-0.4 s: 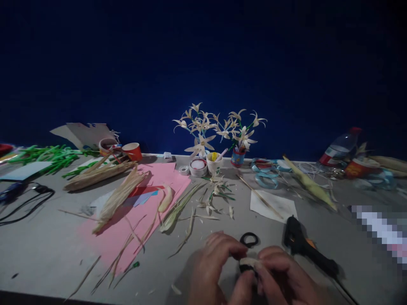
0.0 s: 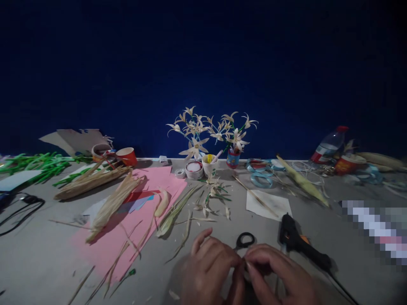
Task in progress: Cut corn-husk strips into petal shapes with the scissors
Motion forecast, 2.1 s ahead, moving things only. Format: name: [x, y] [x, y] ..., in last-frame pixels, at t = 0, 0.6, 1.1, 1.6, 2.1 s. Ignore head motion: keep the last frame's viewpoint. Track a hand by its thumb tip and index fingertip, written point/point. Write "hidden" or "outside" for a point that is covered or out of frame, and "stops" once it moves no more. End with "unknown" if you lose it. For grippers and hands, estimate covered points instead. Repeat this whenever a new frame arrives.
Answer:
small pale corn-husk petal strip: [245, 265] [245, 262] [242, 259] [241, 257] hidden
left hand: [229, 264]/[241, 273] [225, 269]/[236, 281] [221, 266]/[231, 278] [221, 263]/[230, 277] [218, 263]/[228, 276]
right hand: [252, 264]/[248, 270] [250, 267]/[244, 265] [255, 270]/[247, 263] [256, 265]/[248, 259] [266, 262]/[259, 259]

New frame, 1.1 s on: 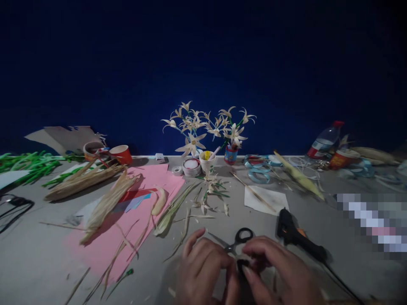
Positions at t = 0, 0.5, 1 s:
right hand: [255, 266]/[247, 260] [256, 261]/[248, 255] [266, 257]/[259, 255]

